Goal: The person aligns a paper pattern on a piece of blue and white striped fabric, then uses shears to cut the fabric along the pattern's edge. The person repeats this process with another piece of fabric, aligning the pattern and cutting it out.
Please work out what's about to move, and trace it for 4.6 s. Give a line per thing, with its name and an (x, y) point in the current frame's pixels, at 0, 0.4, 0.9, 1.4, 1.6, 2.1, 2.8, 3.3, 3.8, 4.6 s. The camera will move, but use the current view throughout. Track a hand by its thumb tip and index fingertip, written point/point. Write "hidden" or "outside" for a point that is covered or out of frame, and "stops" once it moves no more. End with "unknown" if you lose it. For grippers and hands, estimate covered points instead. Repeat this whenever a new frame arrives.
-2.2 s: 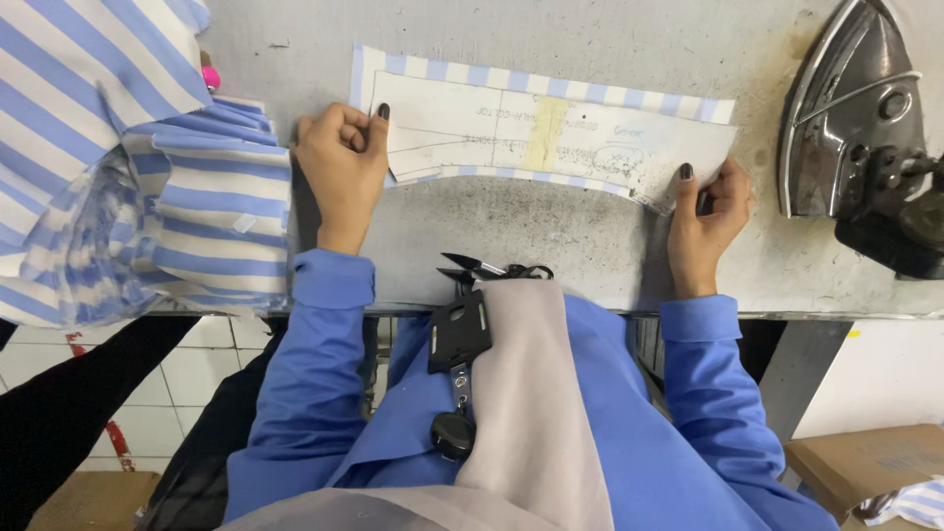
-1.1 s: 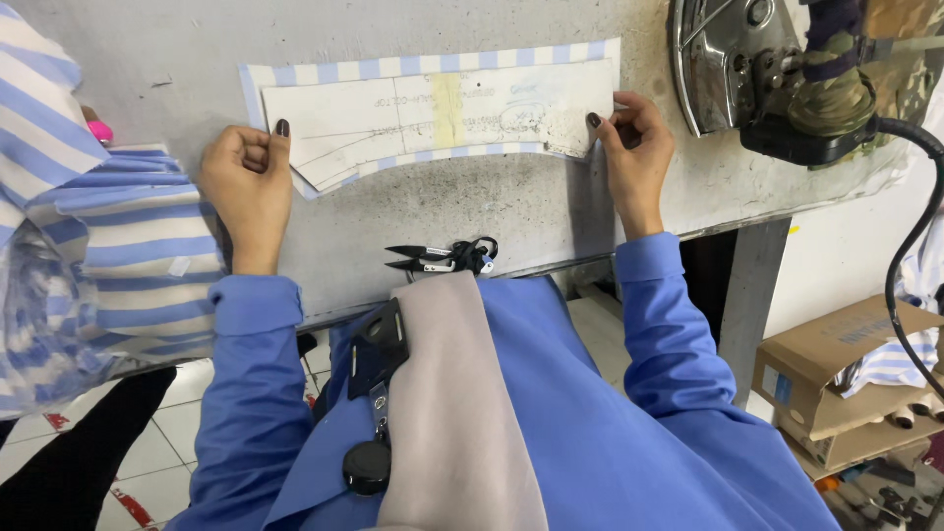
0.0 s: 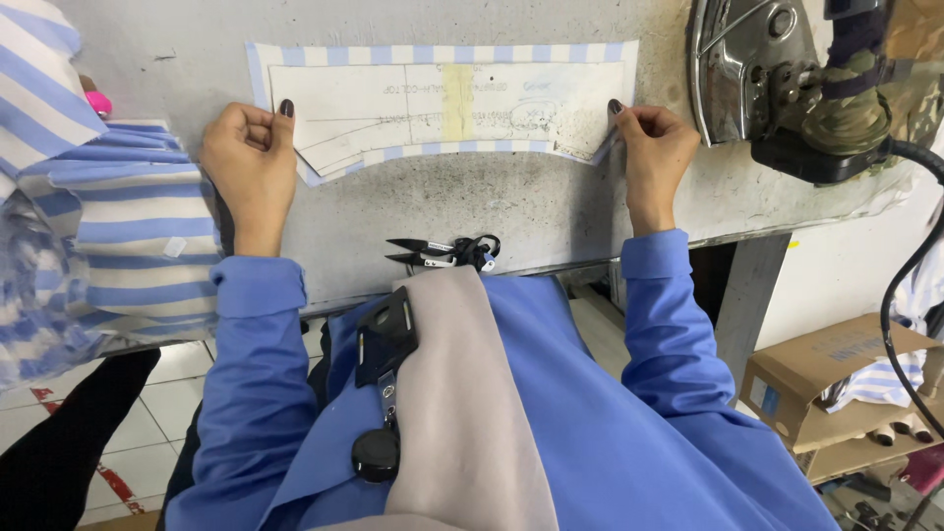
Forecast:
left hand: (279, 110)/(277, 126) (284, 110)/(275, 129) (292, 106)/(274, 143) (286, 119)/(280, 132) (283, 126)/(280, 134) (287, 119)/(279, 133) (255, 87)/(256, 88) (254, 93)/(234, 82) (271, 103)/(244, 79) (311, 129)/(276, 110)
right hand: (616, 109)/(618, 112) (613, 110)/(617, 113) (619, 112)/(617, 118) (616, 109)/(623, 118) (614, 109)/(623, 120) (618, 110)/(620, 121) (617, 110)/(622, 122) (618, 107)/(621, 115) (667, 123)/(652, 118) (583, 156)/(590, 121)

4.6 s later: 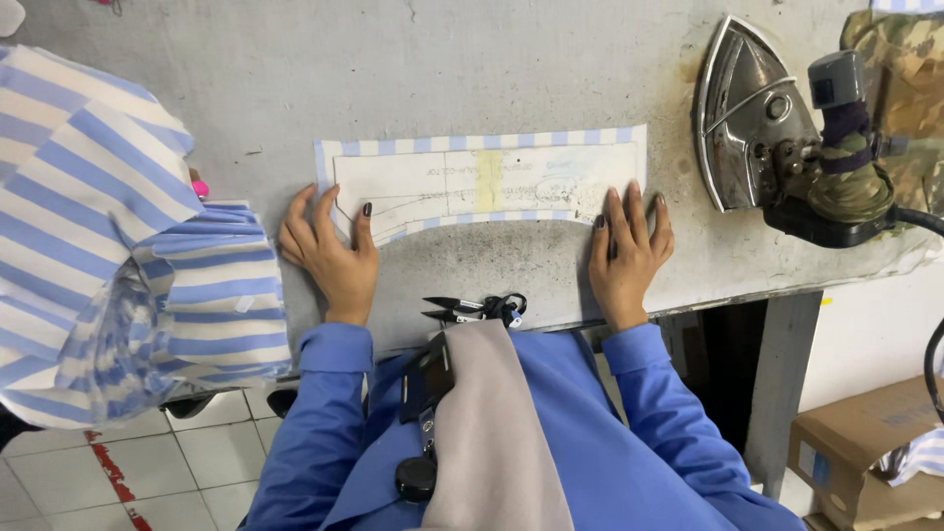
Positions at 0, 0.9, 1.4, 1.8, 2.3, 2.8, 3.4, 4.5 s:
black thread snips: (474, 310) (474, 310) (474, 310) (467, 313) (576, 278) (619, 285) (618, 272) (572, 253)
left hand: (365, 205)/(338, 190) (365, 208)/(338, 201) (360, 210)/(345, 202) (333, 219)/(334, 203) (309, 203)/(302, 186) (324, 209)/(316, 193) (406, 199)/(409, 174) (554, 230)/(572, 205)
right hand: (603, 222)/(608, 192) (605, 217)/(611, 189) (626, 224)/(631, 194) (469, 326)/(466, 290) (578, 267)/(565, 250) (614, 255)/(603, 258) (620, 267)/(602, 260) (580, 233)/(558, 268)

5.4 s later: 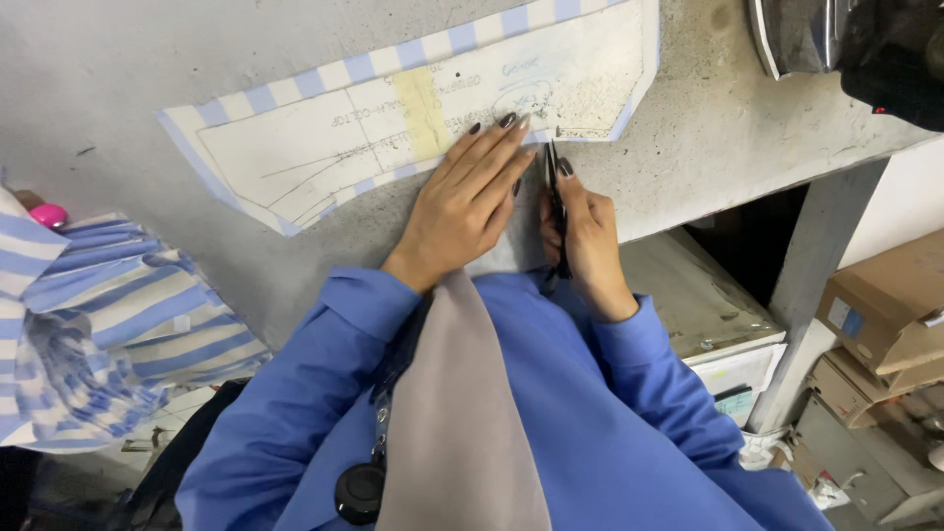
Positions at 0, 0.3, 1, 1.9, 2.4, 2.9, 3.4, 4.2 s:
black thread snips: (556, 199) (557, 231) (374, 233) (378, 226) (440, 241) (468, 248) stops
left hand: (515, 179)/(537, 148) (320, 239)/(311, 208) (329, 243)/(325, 208) (324, 236)/(328, 206) (312, 247)/(320, 219) (379, 224)/(385, 195) (348, 134)/(334, 105) (406, 212)/(419, 182)
right hand: (565, 168)/(539, 219) (562, 213)/(532, 239) (361, 223)/(364, 269) (359, 214)/(363, 261) (399, 251)/(411, 242) (438, 210)/(407, 195) (489, 129)/(437, 105) (475, 188)/(442, 176)

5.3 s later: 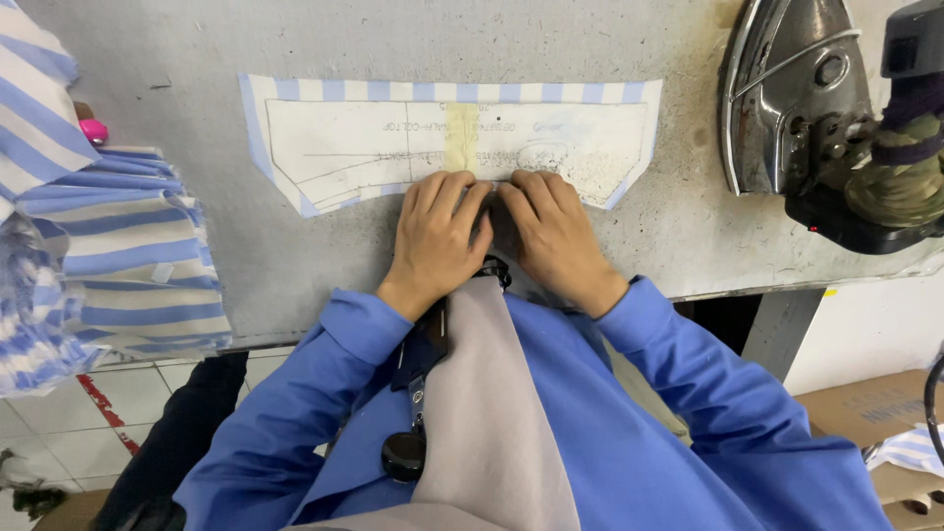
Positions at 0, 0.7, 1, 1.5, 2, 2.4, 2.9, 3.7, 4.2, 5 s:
blue and white striped fabric piece: (457, 133) (450, 128) (450, 127) (443, 134) (439, 139) stops
metal steam iron: (816, 121) (816, 121) (816, 121) (816, 121) (688, 217) (633, 234) (630, 215) (593, 214) (569, 200) (525, 201)
left hand: (486, 212)/(489, 186) (517, 178)/(512, 178) (523, 201)/(512, 174) (509, 172)/(506, 172) (512, 172)/(503, 163) (499, 165)/(499, 160) (479, 178)/(473, 179) (464, 166)/(457, 164) (411, 182)/(409, 185) (386, 205)/(368, 188)
right hand: (516, 205)/(497, 186) (555, 171)/(553, 173) (546, 178)/(545, 177) (857, 56)/outside (687, 284)/(673, 237) (592, 268)/(629, 240) (589, 250)/(634, 221) (535, 262)/(579, 238) (516, 249)/(559, 213) (467, 247)/(511, 218)

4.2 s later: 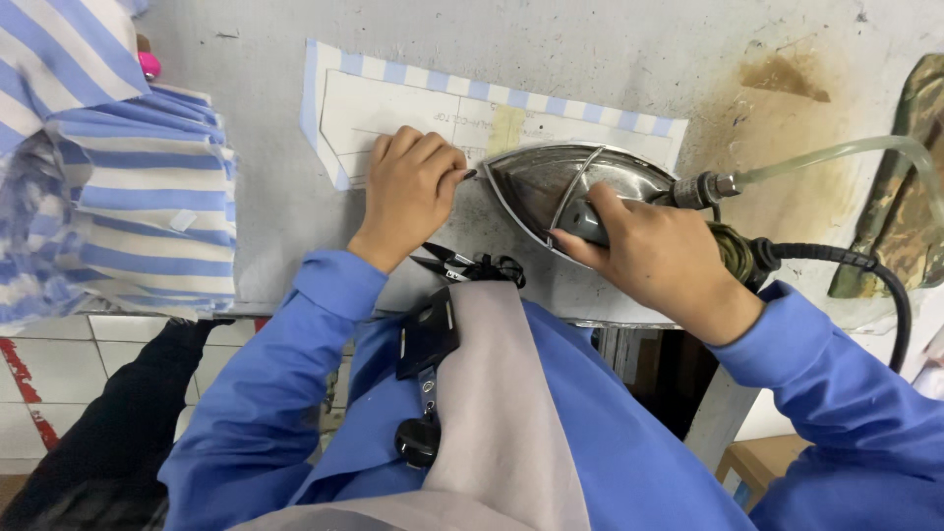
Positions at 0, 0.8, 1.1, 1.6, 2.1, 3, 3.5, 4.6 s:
white paper pattern: (500, 139) (500, 139) (500, 139) (500, 139) (500, 139) (500, 139) (500, 139) (572, 56)
metal steam iron: (605, 209) (567, 202) (577, 200) (594, 229) (548, 201) (480, 160) (582, 171) (858, 166)
left hand: (461, 168)/(459, 170) (434, 185)/(421, 166) (429, 166)/(423, 170) (429, 161)/(427, 163) (410, 167)/(406, 165) (311, 161)/(302, 139) (410, 161)/(359, 99) (371, 187)/(339, 134)
right hand: (560, 242)/(604, 215) (516, 232)/(563, 211) (530, 230)/(581, 205) (559, 268)/(589, 242) (495, 229)/(546, 203) (405, 192)/(454, 159) (526, 193)/(585, 175) (585, 78)/(608, 69)

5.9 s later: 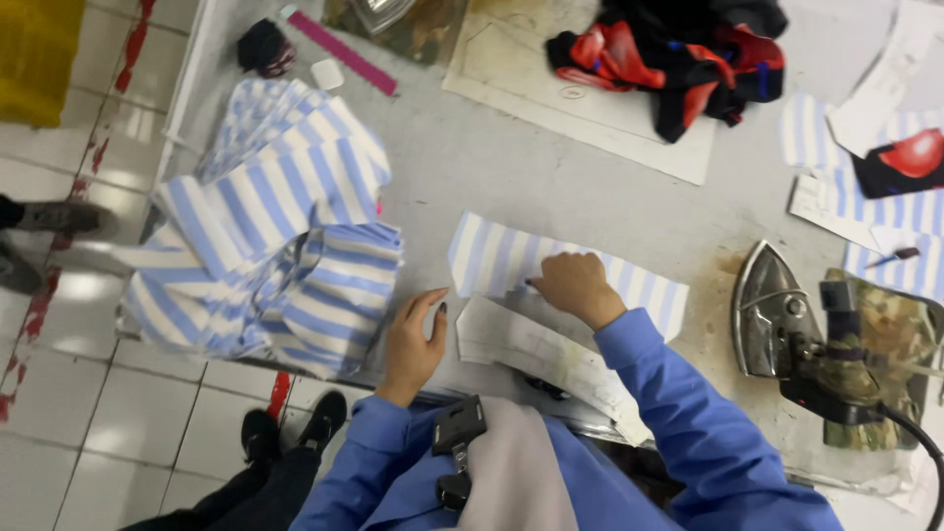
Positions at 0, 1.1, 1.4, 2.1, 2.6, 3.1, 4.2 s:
blue and white striped fabric piece: (568, 280) (579, 263) (579, 263) (579, 263) (567, 275) (555, 287) (331, 286)
blue and white striped fabric piece: (273, 195) (316, 193) (478, 240) (576, 304) (572, 273) (556, 303) (348, 289)
left hand: (440, 310)/(447, 289) (292, 181)/(323, 164) (356, 231)/(353, 210) (471, 266)/(470, 280) (494, 259)/(499, 238) (528, 335)/(508, 276) (304, 315)/(290, 311)
right hand: (534, 281)/(554, 278) (406, 194)/(407, 179) (631, 267)/(687, 276) (695, 337)/(700, 347) (595, 272)/(606, 236) (581, 322)/(584, 303) (360, 257)/(358, 237)

